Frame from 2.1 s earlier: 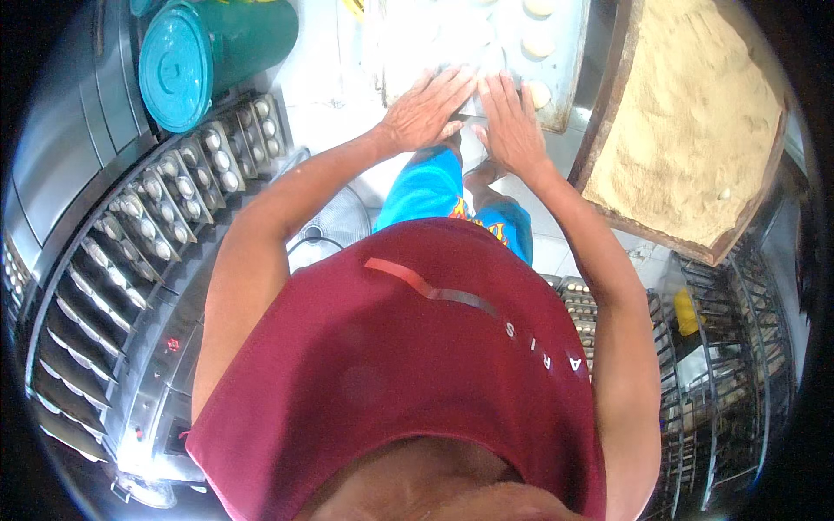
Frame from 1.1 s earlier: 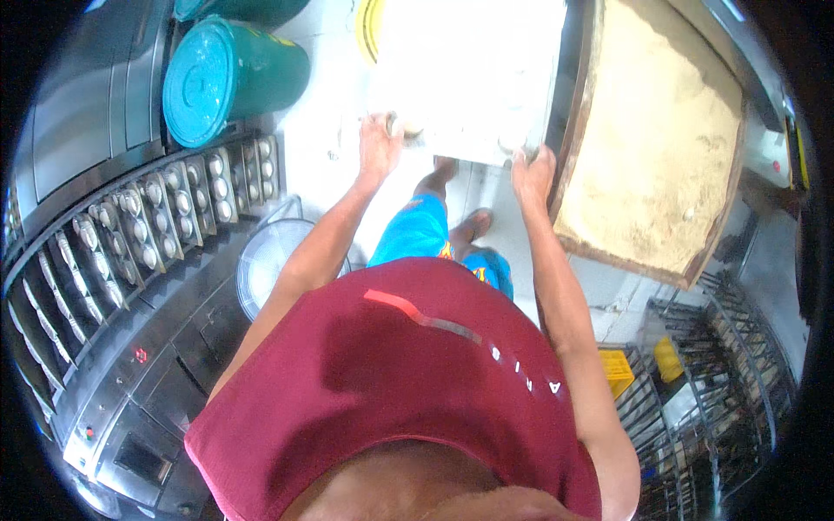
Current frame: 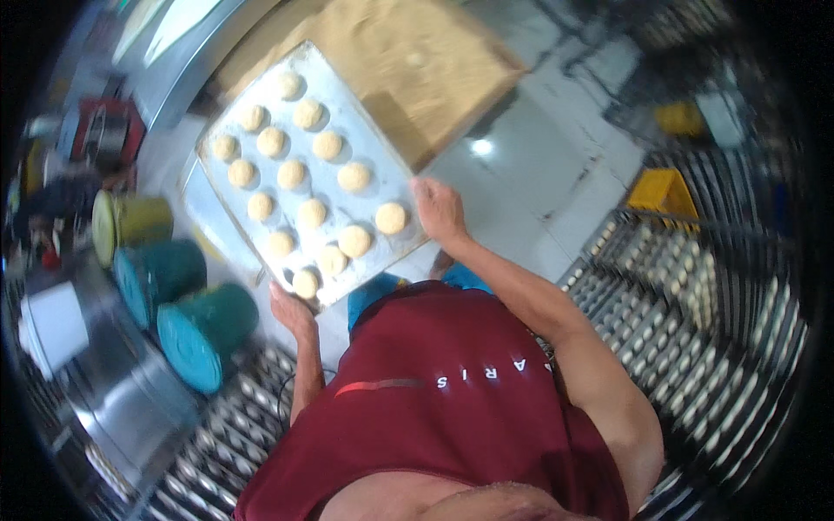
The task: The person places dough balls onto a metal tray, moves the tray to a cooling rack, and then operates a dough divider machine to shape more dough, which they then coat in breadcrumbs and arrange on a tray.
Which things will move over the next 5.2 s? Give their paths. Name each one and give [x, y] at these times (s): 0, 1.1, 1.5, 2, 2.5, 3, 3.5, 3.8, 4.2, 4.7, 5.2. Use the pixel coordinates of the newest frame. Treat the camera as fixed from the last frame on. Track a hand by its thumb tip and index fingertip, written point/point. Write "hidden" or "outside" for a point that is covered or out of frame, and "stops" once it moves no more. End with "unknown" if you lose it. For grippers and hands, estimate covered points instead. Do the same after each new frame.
metal baking tray with dough balls: [308, 176] [614, 128] [614, 165] [630, 241] [650, 237] [658, 243] [653, 231] [662, 239] [668, 244] [696, 266] [699, 260]
left hand: [271, 287]/[284, 282] [566, 72]/[541, 77] [589, 87]/[569, 88] [631, 153]/[612, 148] [657, 161]/[640, 155] [674, 171]/[656, 167] [651, 151]/[635, 146] [660, 155]/[643, 151] [678, 166]/[669, 171] [697, 232]/[694, 232] [610, 132]/[608, 133]
right hand: [412, 182]/[415, 195] [620, 216]/[605, 204] [590, 242]/[582, 239] [590, 294]/[581, 287] [618, 289]/[613, 276] [630, 290]/[626, 278] [623, 282]/[613, 270] [632, 288]/[625, 275] [644, 297]/[636, 287] [681, 267]/[671, 259] [700, 271]/[698, 279]

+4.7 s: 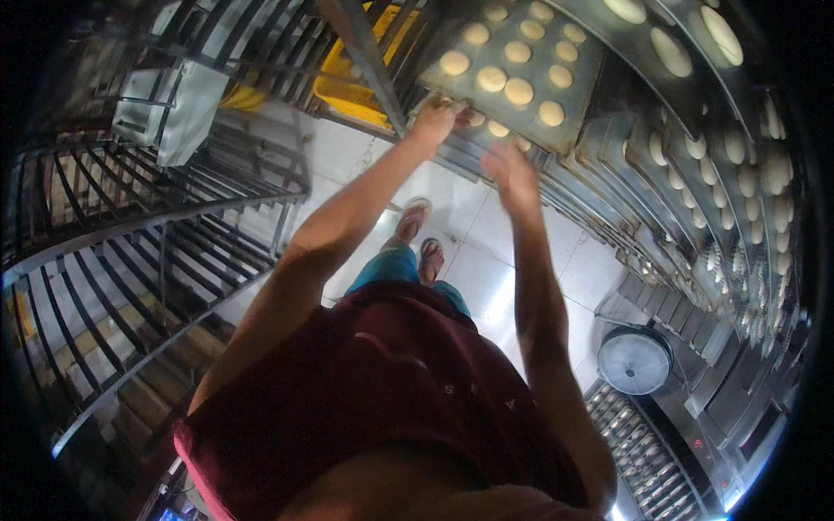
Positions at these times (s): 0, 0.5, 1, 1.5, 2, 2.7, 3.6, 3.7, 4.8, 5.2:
left hand: [463, 104]/[465, 100] [348, 239]/[350, 233] [335, 252]/[332, 247] [335, 252]/[332, 249] [334, 256]/[329, 251] [341, 243]/[338, 242] [376, 192]/[369, 185] [399, 187]/[391, 180] [578, 368]/[579, 360] [529, 420]/[531, 415]
right hand: [516, 145]/[503, 143] [522, 54]/[533, 52] [512, 66]/[531, 59] [539, 84]/[561, 76] [458, 54]/[471, 32] [468, 117]/[480, 123] [491, 354]/[491, 356] [472, 363]/[471, 365] [406, 446]/[390, 447] [387, 451]/[368, 445]

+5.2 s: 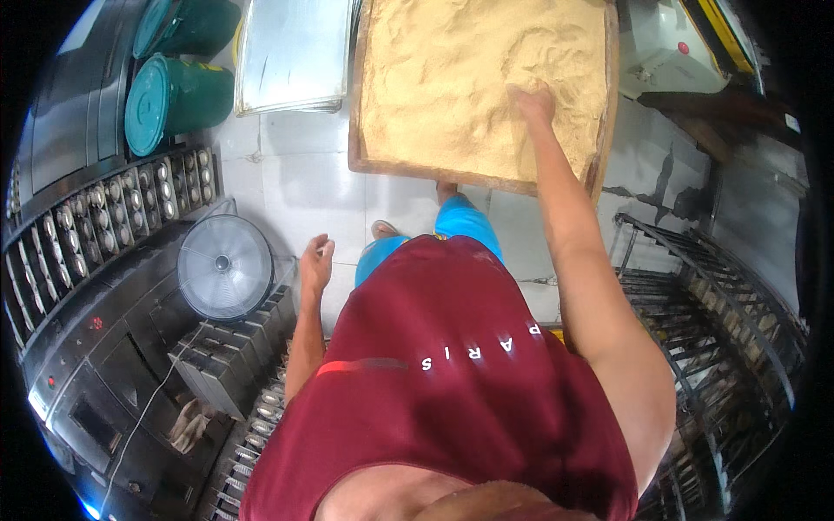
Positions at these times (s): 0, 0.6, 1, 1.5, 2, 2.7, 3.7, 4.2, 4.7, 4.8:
round dough ball: [532, 90] [480, 95] [486, 77] [493, 55] [493, 71] hidden hidden [473, 82] [452, 85] [457, 82]
left hand: [329, 242]/[323, 235] [433, 62]/[414, 40] [450, 108]/[418, 97] [475, 22]/[470, 28] [471, 111]/[456, 112] [455, 61]/[438, 45] [474, 87]/[477, 73] [461, 73]/[459, 64] [443, 73]/[449, 75] [442, 74]/[448, 75]
right hand: [509, 84]/[535, 79] [432, 52]/[431, 24] [505, 83]/[521, 64] [507, 28]/[516, 34] [483, 126]/[507, 115] [439, 34]/[448, 9] [488, 99]/[492, 79] [465, 87]/[476, 63] [446, 90]/[462, 70] [448, 85]/[458, 76]

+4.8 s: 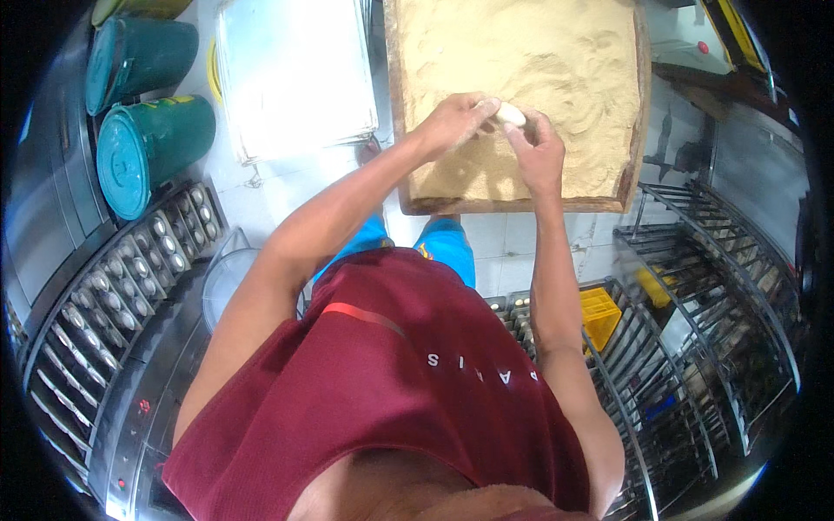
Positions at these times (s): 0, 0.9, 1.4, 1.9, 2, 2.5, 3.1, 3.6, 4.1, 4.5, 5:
round dough ball: [509, 115] [511, 136] [504, 109] [298, 123] [288, 122] [283, 119] [277, 116] hidden hidden hidden hidden
left hand: [499, 112]/[497, 105] [504, 139]/[504, 131] [418, 156]/[408, 128] [308, 229]/[298, 219] [309, 236]/[299, 226] [313, 236]/[301, 225] [360, 222]/[345, 210] [440, 288]/[424, 283] [491, 304]/[475, 303] [546, 301]/[534, 301] [604, 250]/[594, 252]
right hand: [507, 126]/[514, 111] [511, 142]/[511, 132] [495, 115]/[505, 105] [300, 127]/[298, 111] [291, 126]/[287, 111] [297, 161]/[281, 125] [539, 121]/[529, 95] [489, 139]/[477, 120] [581, 101]/[570, 83] [508, 132]/[482, 110] [568, 13]/outside

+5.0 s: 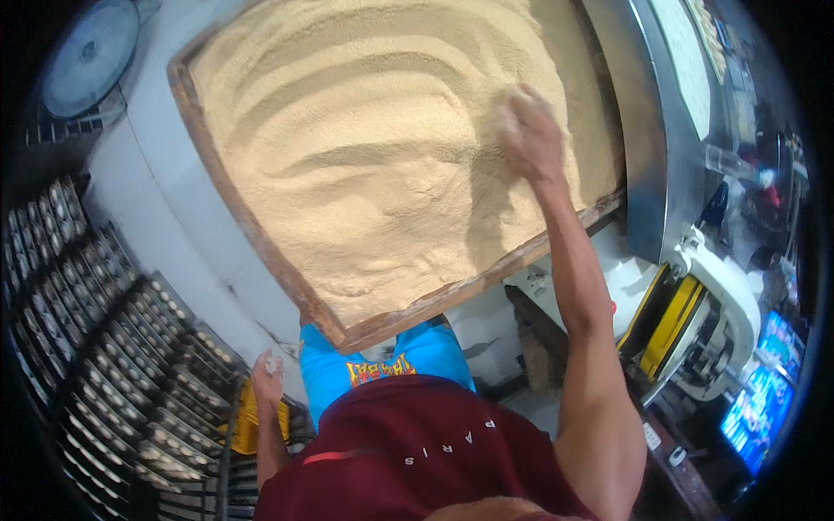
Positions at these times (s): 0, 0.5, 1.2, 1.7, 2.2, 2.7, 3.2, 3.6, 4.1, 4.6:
round dough ball: hidden hidden [410, 93] [407, 99] [304, 157] [316, 146] [329, 136] [326, 131] [290, 119] outside
left hand: [276, 360]/[266, 351] [287, 369]/[279, 365] [222, 342]/[218, 335] [161, 334]/[159, 327] [130, 269]/[130, 262] [121, 164]/[125, 157] [116, 67]/[121, 65] [118, 63]/[122, 61] [124, 68]/[130, 65] [118, 92]/[121, 93]
right hand: [500, 105]/[517, 78] [574, 47]/[600, 53] [472, 70]/[485, 51] [396, 111]/[424, 94] [345, 175]/[366, 146] [310, 183]/[328, 159] [330, 154]/[351, 141] [322, 149]/[337, 151] [289, 141]/[316, 144] outside

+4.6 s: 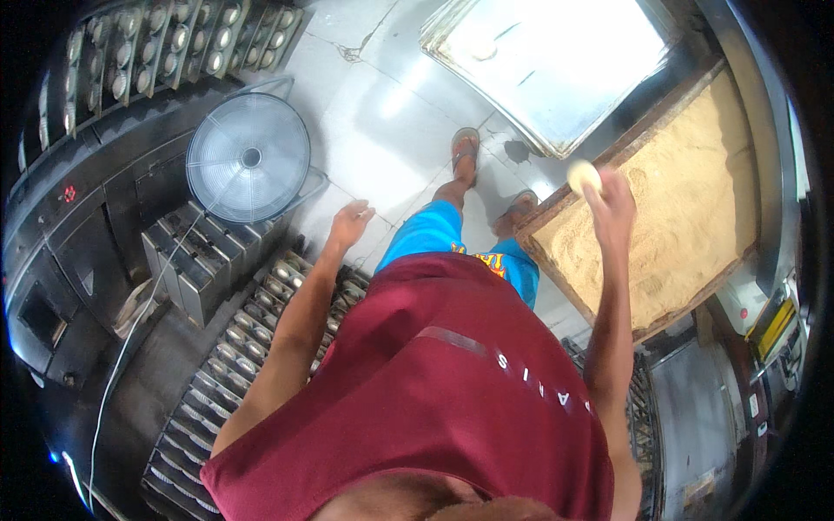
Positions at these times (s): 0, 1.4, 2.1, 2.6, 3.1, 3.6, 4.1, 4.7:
round dough ball: [584, 177] [553, 102] stops
left hand: [371, 210]/[365, 204] [701, 231]/[692, 191] [423, 287]/[411, 277] [345, 238]/[339, 230] [316, 203]/[314, 200] [250, 71]/[253, 75] unknown
right hand: [586, 181]/[591, 176] [645, 286]/[650, 266] [632, 293]/[644, 270] [623, 269]/[634, 258] [625, 147]/[631, 139] outside [620, 68]/[621, 69] [687, 36]/[688, 44]

